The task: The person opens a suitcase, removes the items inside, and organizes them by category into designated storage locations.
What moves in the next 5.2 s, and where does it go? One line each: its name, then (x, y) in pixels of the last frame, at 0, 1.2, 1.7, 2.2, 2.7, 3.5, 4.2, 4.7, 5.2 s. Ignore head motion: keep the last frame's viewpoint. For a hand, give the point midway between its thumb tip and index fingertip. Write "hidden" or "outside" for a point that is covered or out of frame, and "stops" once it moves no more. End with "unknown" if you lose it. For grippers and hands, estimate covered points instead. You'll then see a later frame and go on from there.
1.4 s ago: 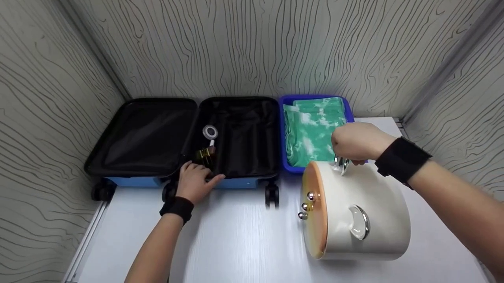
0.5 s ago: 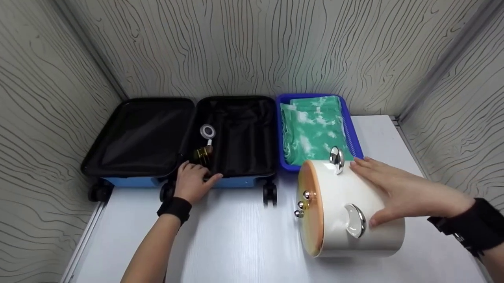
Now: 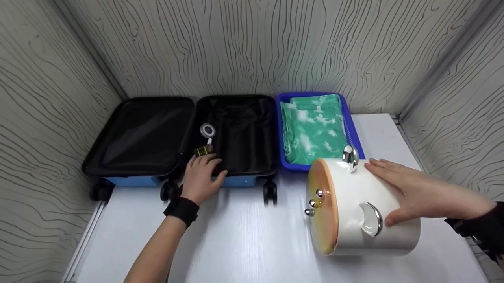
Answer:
orange drawer: (328, 200) (331, 200) (320, 199) (313, 200) stops
black and gold lipstick: (202, 152) (202, 152) (202, 152) (202, 152) (202, 152) hidden hidden (212, 151) (252, 129)
left hand: (231, 172) (328, 202) (309, 202) (296, 203) (288, 196) (220, 157) (211, 162) (212, 164) (253, 145)

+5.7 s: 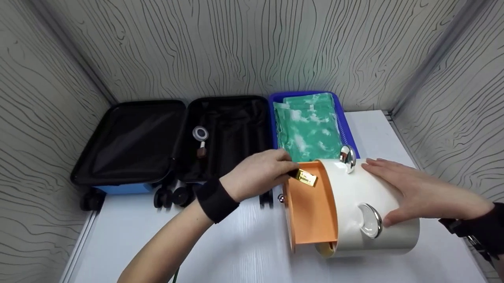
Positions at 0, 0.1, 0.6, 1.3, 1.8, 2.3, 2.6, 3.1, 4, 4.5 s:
orange drawer: (310, 204) (310, 204) (310, 204) (310, 204) (310, 204) (310, 203) (314, 203) (322, 202) (326, 202) (326, 202)
black and gold lipstick: (304, 177) (311, 183) (317, 197) (318, 206) (321, 201) (321, 201) (321, 201) (321, 201) hidden hidden
left hand: (302, 180) (308, 188) (305, 202) (305, 209) (301, 186) (291, 205) (299, 203) (321, 203) (284, 171) (218, 153)

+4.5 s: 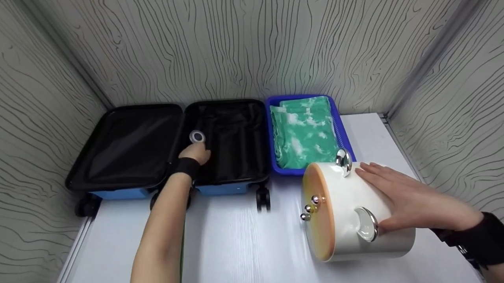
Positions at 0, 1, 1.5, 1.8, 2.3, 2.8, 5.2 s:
yellow drawer: (315, 215) (315, 215) (315, 215) (315, 215) (315, 215) (314, 215) (303, 214)
brown nail polish bottle with white cap: (199, 155) (200, 154) (199, 158) (198, 160) (196, 164) (196, 164) (206, 160)
left hand: (215, 157) (211, 173) (208, 169) (207, 169) (300, 199) (314, 216) (212, 170)

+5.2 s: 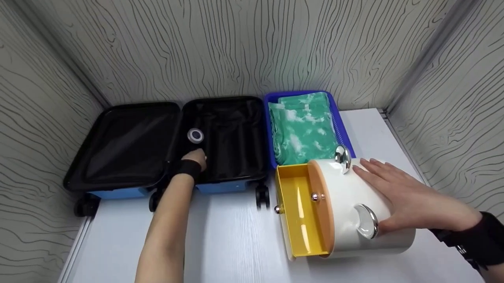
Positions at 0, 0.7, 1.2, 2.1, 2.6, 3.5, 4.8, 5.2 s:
yellow drawer: (301, 211) (301, 211) (301, 211) (301, 211) (301, 211) (306, 211) (314, 214) (314, 214)
brown nail polish bottle with white cap: (204, 158) (294, 182) (306, 214) (303, 221) (304, 220) (304, 220) hidden hidden
left hand: (210, 168) (294, 192) (314, 218) (310, 226) (290, 199) (301, 215) (309, 218) (291, 220)

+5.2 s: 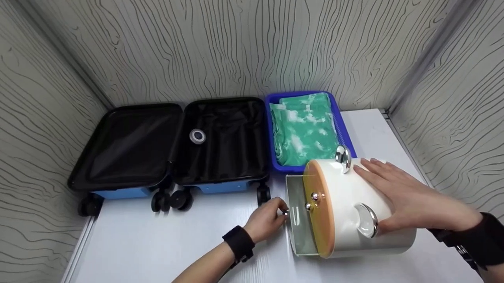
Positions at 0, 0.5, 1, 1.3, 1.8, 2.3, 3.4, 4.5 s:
small round silver jar: (198, 137) (198, 137) (198, 137) (198, 137) (198, 137) (197, 135) (198, 140) (290, 192)
left hand: (292, 219) (277, 215) (232, 154) (217, 154) (210, 151) (209, 150) (208, 153) (293, 201)

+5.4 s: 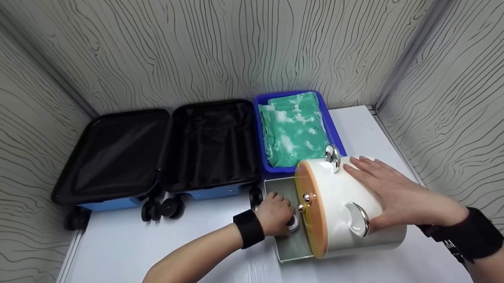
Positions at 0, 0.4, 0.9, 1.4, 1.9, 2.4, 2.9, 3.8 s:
pale green drawer: (287, 220) (287, 220) (286, 219) (294, 217) (301, 219) stops
left hand: (293, 230) (284, 211) (273, 226) (286, 223) (302, 222) (304, 221) (267, 195) (204, 175)
right hand: (359, 203) (358, 202) (359, 203) (360, 203) (359, 204) (359, 203) (360, 200) (344, 170)

